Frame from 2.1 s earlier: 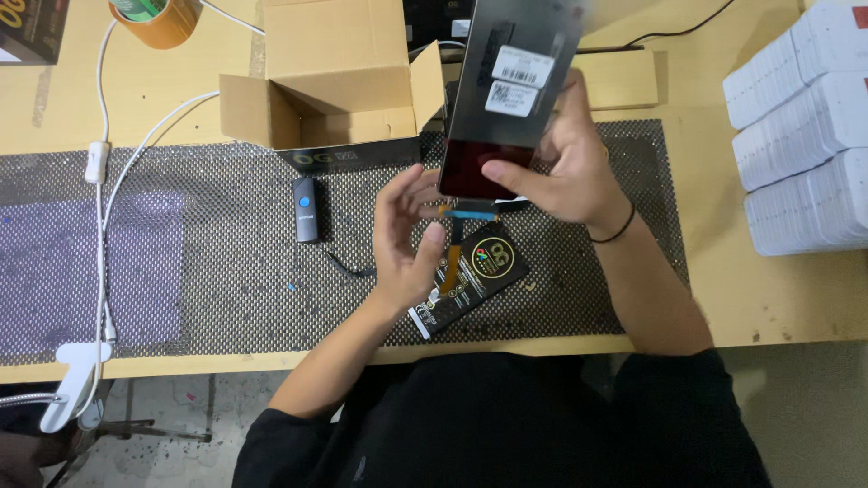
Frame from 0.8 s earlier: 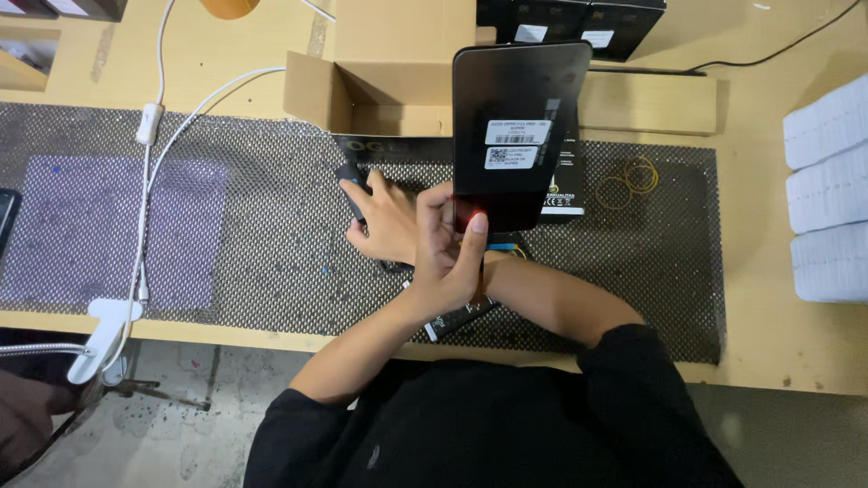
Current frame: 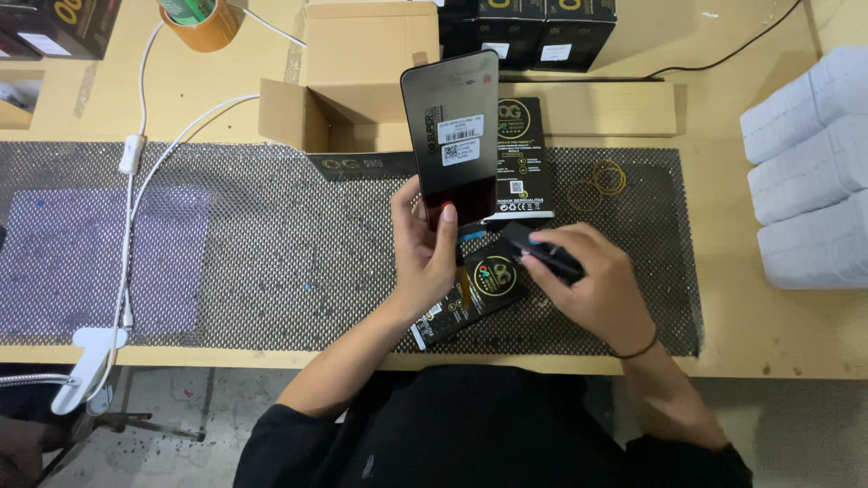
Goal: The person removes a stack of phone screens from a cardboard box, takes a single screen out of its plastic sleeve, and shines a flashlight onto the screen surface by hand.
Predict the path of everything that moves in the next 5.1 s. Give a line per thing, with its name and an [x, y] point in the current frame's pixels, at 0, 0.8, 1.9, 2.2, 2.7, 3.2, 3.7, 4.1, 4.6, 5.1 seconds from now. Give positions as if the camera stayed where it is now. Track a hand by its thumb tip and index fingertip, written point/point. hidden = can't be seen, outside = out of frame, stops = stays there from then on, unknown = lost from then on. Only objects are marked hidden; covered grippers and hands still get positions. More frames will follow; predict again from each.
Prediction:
phone screen with flex cable: [454, 138] [469, 147] [474, 148] [471, 146] [469, 145] [470, 143] [466, 142] [466, 145] [489, 151] [545, 175]
black handheld barcode scanner: [544, 253] [621, 271] [626, 279] [623, 277] [627, 279] [620, 276] [623, 213] [605, 187] [593, 208] [593, 208]
left hand: [450, 209]/[427, 169] [457, 214]/[442, 183] [459, 213]/[446, 182] [457, 212]/[442, 182] [457, 211]/[446, 179] [458, 209]/[440, 179] [456, 205]/[442, 174] [453, 208]/[434, 168] [470, 213]/[454, 173] [496, 274]/[504, 193]
right hand: [524, 263]/[529, 241] [602, 259]/[622, 248] [606, 265]/[628, 256] [603, 266]/[627, 256] [600, 267]/[626, 254] [598, 264]/[621, 251] [599, 218]/[632, 181] [587, 199]/[619, 162] [586, 179]/[616, 145] [565, 176]/[552, 162]

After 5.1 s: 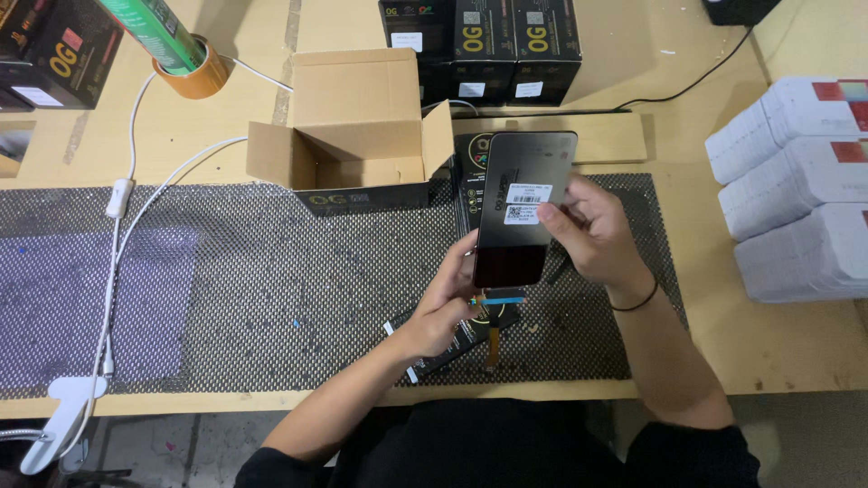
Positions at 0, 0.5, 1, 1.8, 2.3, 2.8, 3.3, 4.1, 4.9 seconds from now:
phone screen with flex cable: [522, 207] [516, 204] [543, 238] [597, 214] [492, 242] hidden hidden hidden hidden
black OG plastic sleeve: [458, 332] [458, 332] [458, 332] [494, 292] [451, 274] [412, 181] hidden hidden hidden
black OG plastic sleeve: [471, 183] [471, 183] [471, 183] [471, 183] [471, 183] [471, 183] [495, 193] [450, 251] [457, 278]
left hand: [482, 305]/[485, 226] [498, 281]/[473, 215] [527, 300]/[510, 248] [525, 326]/[486, 254] [492, 272]/[455, 218] [378, 194]/[389, 172] [368, 186]/[374, 186] [498, 280]/[404, 181] [489, 297]/[497, 236]
right hand: [541, 208]/[527, 195] [534, 208]/[523, 171] [539, 227]/[615, 158] [592, 188]/[678, 189] [487, 273]/[498, 240] [535, 228]/[560, 180] [502, 211]/[524, 190] [470, 315]/[463, 263] [551, 228]/[555, 235]

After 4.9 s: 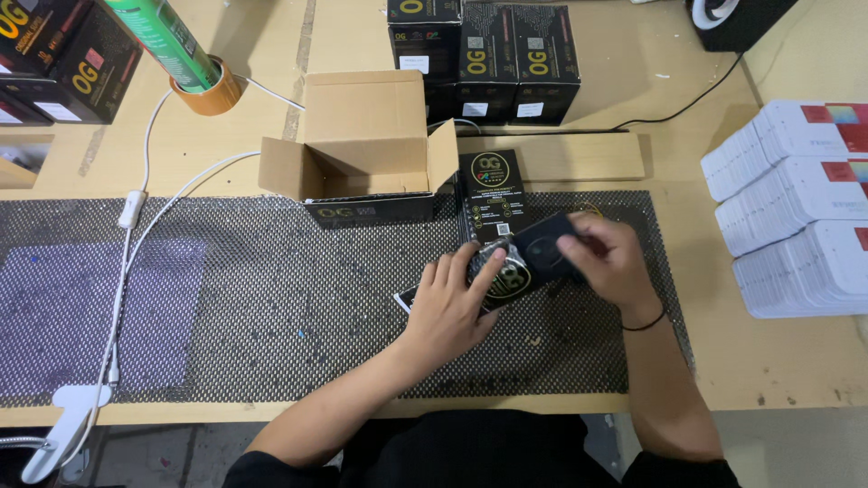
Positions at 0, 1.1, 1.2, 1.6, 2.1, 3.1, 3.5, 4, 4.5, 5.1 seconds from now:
phone screen with flex cable: [532, 253] [535, 264] [531, 256] [543, 268] [508, 238] [445, 179] [452, 187] [448, 186] [461, 192] [462, 189]
left hand: [493, 308]/[502, 248] [503, 304]/[510, 274] [499, 297]/[504, 267] [528, 333]/[528, 280] [505, 297]/[490, 247] [453, 266]/[426, 202] [451, 270]/[429, 212] [453, 268]/[430, 208] [457, 267]/[438, 210] [462, 271]/[438, 207]
right hand: [553, 241]/[557, 248] [590, 230]/[594, 208] [587, 229]/[603, 207] [591, 227]/[599, 204] [532, 273]/[535, 268] [619, 263]/[614, 253] [616, 264]/[608, 256] [610, 268]/[601, 260] stops

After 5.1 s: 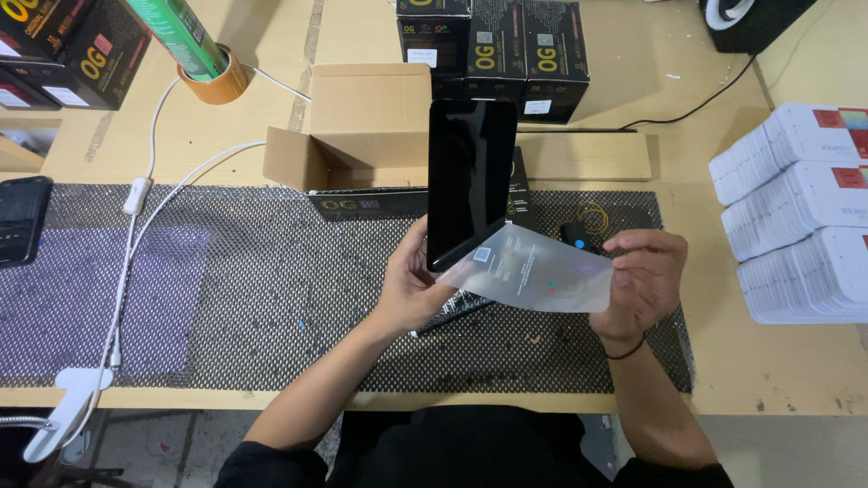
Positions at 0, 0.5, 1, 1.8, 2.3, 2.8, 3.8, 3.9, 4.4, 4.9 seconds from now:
phone screen with flex cable: [471, 183] [474, 185] [483, 193] [476, 186] [475, 193] [487, 196] [501, 209] [494, 202] [493, 201] [508, 210]
left hand: [468, 266]/[446, 200] [466, 264]/[449, 205] [434, 285]/[400, 300] [381, 234]/[368, 229] [396, 274]/[391, 260] [478, 256]/[481, 234] [467, 272]/[475, 226] [461, 267]/[466, 220] [457, 263]/[457, 213] [468, 269]/[474, 219]
right hand: [622, 271]/[613, 265] [468, 355]/[472, 338] [378, 283]/[393, 274] [365, 383]/[353, 356] [314, 361]/[311, 341] [395, 380]/[381, 332] [604, 132]/[613, 127] [590, 171]/[588, 155] [529, 269]/[489, 259] [570, 211]/[526, 188]

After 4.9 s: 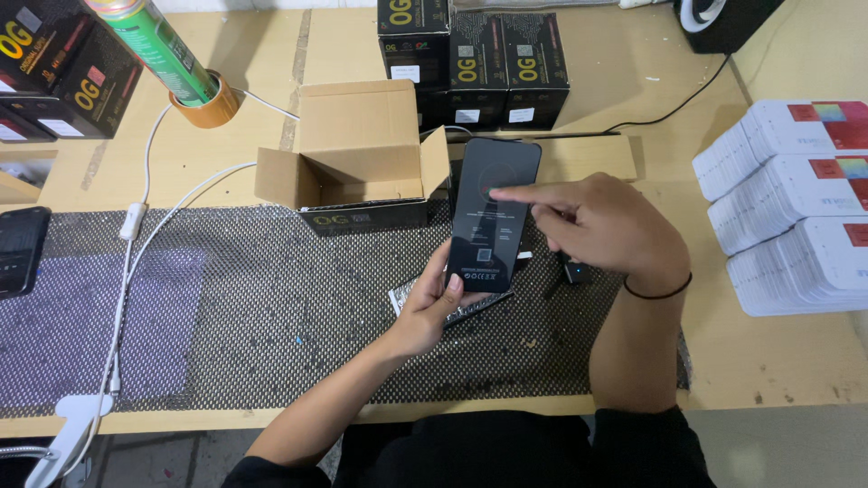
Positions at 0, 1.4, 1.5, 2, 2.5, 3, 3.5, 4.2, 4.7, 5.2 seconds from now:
phone screen with flex cable: [491, 214] [506, 282] [516, 269] [468, 221] [464, 179] [468, 175] [465, 177] [445, 175] [512, 138] [546, 120]
left hand: [456, 274]/[460, 225] [474, 295]/[509, 283] [466, 286]/[502, 279] [457, 272]/[462, 244] [464, 281]/[465, 271] [452, 276]/[463, 275] [441, 276]/[453, 287] [467, 265]/[451, 255] [469, 283]/[487, 260] [496, 321]/[507, 317]
right hand: [549, 213]/[506, 193] [550, 246]/[559, 226] [533, 244]/[541, 220] [482, 225]/[481, 205] [484, 197]/[476, 193] [486, 190]/[474, 186] [479, 201]/[473, 196] [459, 196]/[453, 189] [531, 163]/[523, 153] [560, 138]/[551, 128]

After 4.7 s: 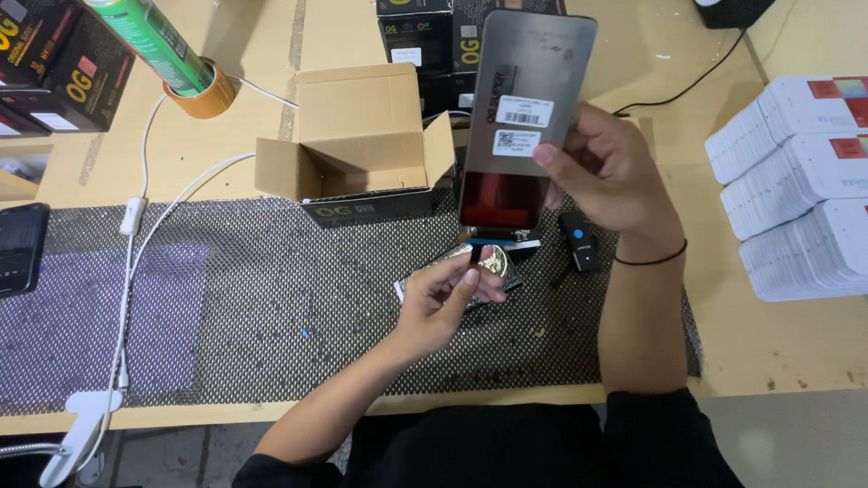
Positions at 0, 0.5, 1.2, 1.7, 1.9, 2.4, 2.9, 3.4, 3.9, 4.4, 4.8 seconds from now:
phone screen with flex cable: [521, 123] [557, 103] [532, 104] [531, 105] [532, 105] [530, 113] [525, 115] [523, 114] [478, 181] [460, 197] [457, 196]
left hand: [476, 275]/[494, 251] [505, 314]/[517, 309] [503, 346]/[514, 326] [501, 345]/[513, 326] [501, 344]/[513, 327] [501, 340]/[513, 322] [501, 344]/[510, 323] [500, 338]/[508, 317] [452, 267]/[442, 216] [460, 252]/[447, 224] [462, 249]/[451, 224]
right hand: [541, 150]/[532, 138] [571, 122]/[561, 111] [547, 124]/[535, 110] [546, 125]/[535, 110] [547, 125]/[536, 113] [545, 129]/[536, 118] [540, 130]/[532, 118] [541, 131]/[533, 115] [496, 213]/[481, 185] [534, 234]/[533, 184] [562, 258]/[584, 235]

